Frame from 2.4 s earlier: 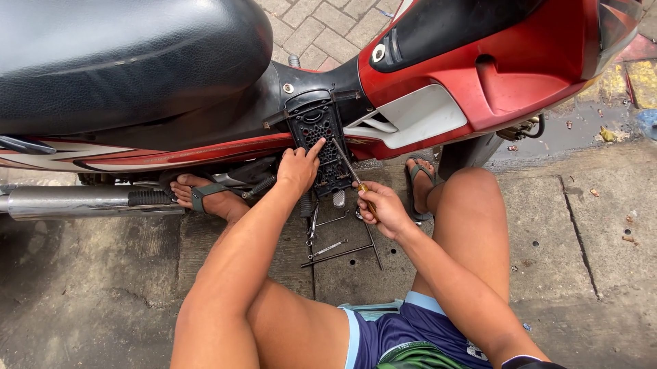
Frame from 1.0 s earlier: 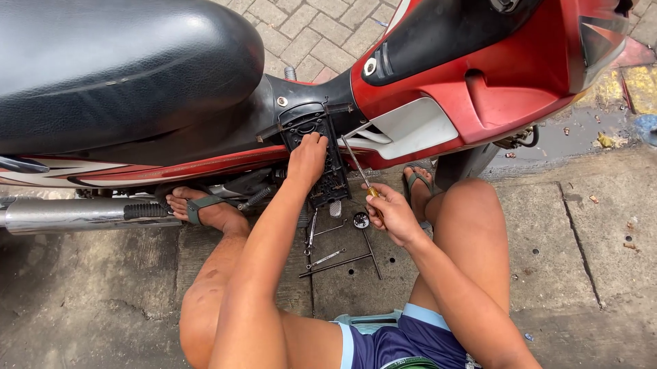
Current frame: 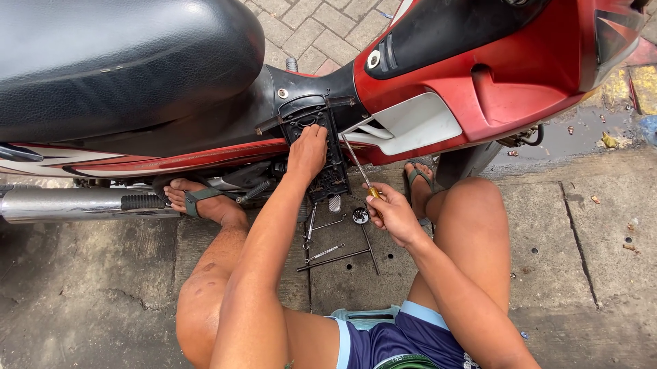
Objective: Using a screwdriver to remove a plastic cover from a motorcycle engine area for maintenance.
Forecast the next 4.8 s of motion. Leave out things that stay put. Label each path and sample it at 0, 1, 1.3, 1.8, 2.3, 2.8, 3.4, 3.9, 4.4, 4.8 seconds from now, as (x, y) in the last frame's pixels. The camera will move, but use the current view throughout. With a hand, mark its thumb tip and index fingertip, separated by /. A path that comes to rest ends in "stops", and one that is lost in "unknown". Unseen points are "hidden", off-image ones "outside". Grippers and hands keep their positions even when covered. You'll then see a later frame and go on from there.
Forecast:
yellow-handled screwdriver: (363, 174) (371, 173) (379, 172) (385, 170) (383, 171) (382, 171) (372, 176) (357, 189) (350, 183) (348, 182)
left hand: (323, 143)/(322, 138) (326, 138)/(327, 142) (326, 138)/(326, 143) (327, 142)/(324, 142) (319, 150)/(310, 148) (321, 145)/(312, 145) (321, 144)/(310, 146) (321, 143)/(305, 144) stops
right hand: (369, 198)/(364, 186) (375, 198)/(371, 185) (383, 197)/(379, 185) (388, 196)/(385, 183) (386, 196)/(383, 182) (385, 199)/(383, 183) (376, 204)/(374, 189) (364, 213)/(362, 198) (357, 208)/(354, 193) (355, 206)/(352, 191)

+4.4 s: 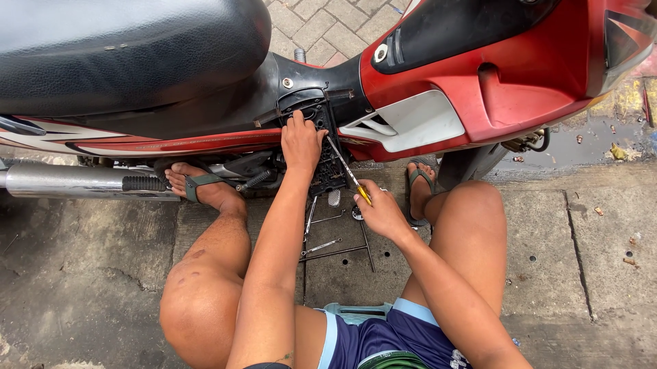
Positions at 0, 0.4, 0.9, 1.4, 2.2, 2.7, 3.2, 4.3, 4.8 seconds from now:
left hand: (325, 133)/(308, 133) (326, 132)/(308, 134) (317, 127)/(308, 136) (320, 136)/(308, 136) (321, 134)/(308, 136) (323, 131)/(308, 134) (323, 132)/(308, 134) (315, 131)/(308, 136) (314, 145)/(309, 142)
right hand: (357, 199)/(355, 185) (355, 197)/(354, 183) (352, 194)/(351, 179) (354, 198)/(353, 184) (358, 194)/(354, 180) (361, 194)/(358, 180) (361, 192)/(357, 178) (366, 189)/(363, 176) (366, 189)/(364, 175)

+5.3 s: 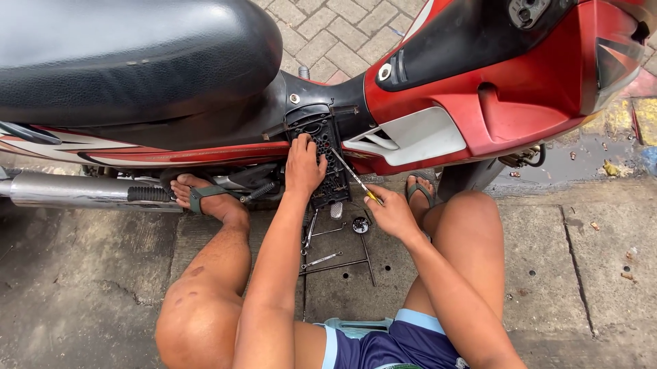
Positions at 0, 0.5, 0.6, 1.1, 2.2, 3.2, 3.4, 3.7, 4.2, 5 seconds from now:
yellow-handled screwdriver: (358, 180) (361, 180) (362, 180) (371, 181) (372, 180) (378, 182) (376, 182) stops
left hand: (321, 154)/(314, 154) (329, 149)/(317, 146) (329, 148)/(317, 146) (331, 146)/(333, 150) (328, 145)/(331, 148) (328, 143)/(329, 145) (328, 144)/(330, 145) (327, 147)/(330, 146) (324, 149)/(322, 150) (328, 146)/(321, 148)
right hand: (367, 198)/(365, 186) (372, 198)/(368, 186) (373, 198)/(369, 186) (381, 198)/(378, 187) (384, 201)/(379, 189) (388, 203)/(385, 190) (387, 202)/(384, 189) stops

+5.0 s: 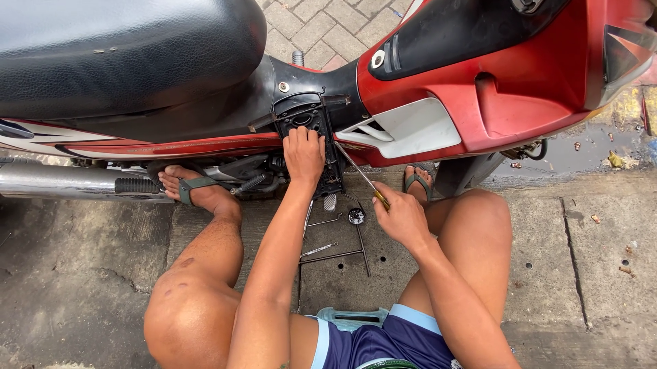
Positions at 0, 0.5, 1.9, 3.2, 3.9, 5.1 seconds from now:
yellow-handled screwdriver: (364, 176) (350, 178) stops
right hand: (375, 199)/(372, 185) (361, 199)/(358, 185) (358, 197)/(354, 182) (358, 196)/(354, 181) (360, 198)/(356, 183) (354, 198)/(352, 183)

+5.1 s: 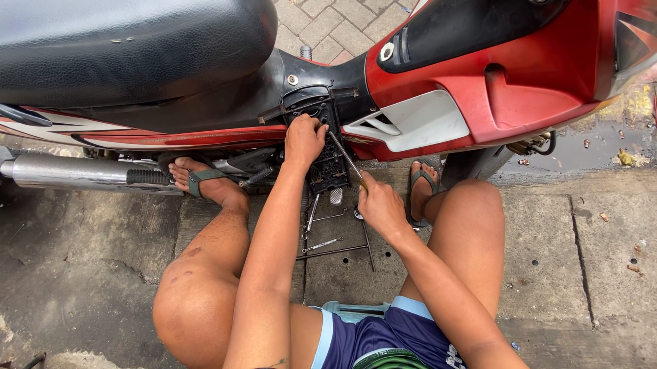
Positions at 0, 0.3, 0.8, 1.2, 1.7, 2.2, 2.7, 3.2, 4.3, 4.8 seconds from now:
yellow-handled screwdriver: (354, 168) (356, 168) (366, 173) (368, 173) (375, 176) (380, 171) (384, 173) (384, 172) (388, 171) (393, 171)
left hand: (323, 126)/(318, 133) (323, 127)/(319, 132) (329, 133)/(327, 131) (333, 131)/(333, 137) (335, 127)/(334, 133) (336, 131)/(332, 132) (334, 134)/(330, 132) (325, 138)/(323, 134) (333, 132)/(331, 128) (329, 134)/(328, 130)
right hand: (362, 190)/(359, 176) (365, 193)/(360, 177) (375, 197)/(371, 183) (378, 196)/(374, 182) (384, 195)/(380, 181) (392, 196)/(387, 181) (394, 196)/(390, 182) (394, 194)/(390, 180) (399, 193)/(395, 178) (404, 194)/(400, 178)

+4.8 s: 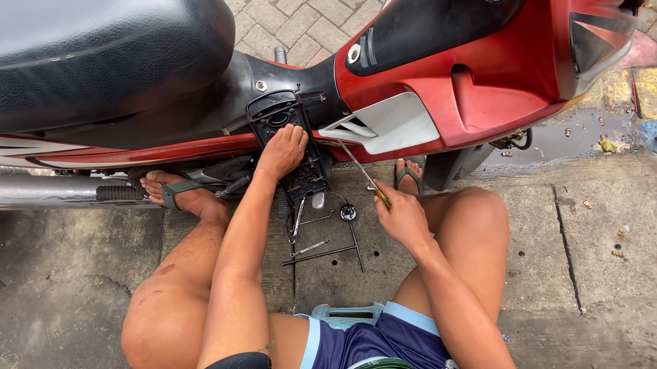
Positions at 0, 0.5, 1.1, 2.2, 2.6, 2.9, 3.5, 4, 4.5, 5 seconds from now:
yellow-handled screwdriver: (366, 175) (350, 173) (350, 172) (363, 178) (354, 177) (351, 177) (348, 189) (358, 195) (372, 199) (374, 208)
small metal screw: hidden hidden hidden hidden hidden (282, 159) (287, 201) (309, 198) (337, 211) (364, 211)
left hand: (301, 140)/(300, 135) (298, 135)/(296, 139) (310, 135)/(308, 142) (300, 142)/(298, 138) (293, 144)/(293, 145) (284, 161)/(281, 162) (284, 204)/(281, 200) (303, 201)/(300, 197) (332, 207)/(329, 204) (363, 211)/(360, 209)
right hand: (378, 198)/(374, 182) (364, 196)/(360, 181) (364, 198)/(360, 183) (375, 200)/(370, 184) (366, 200)/(362, 185) (363, 199)/(359, 183) (364, 213)/(356, 195) (370, 216)/(365, 198) (382, 218)/(379, 201) (389, 229)/(384, 214)

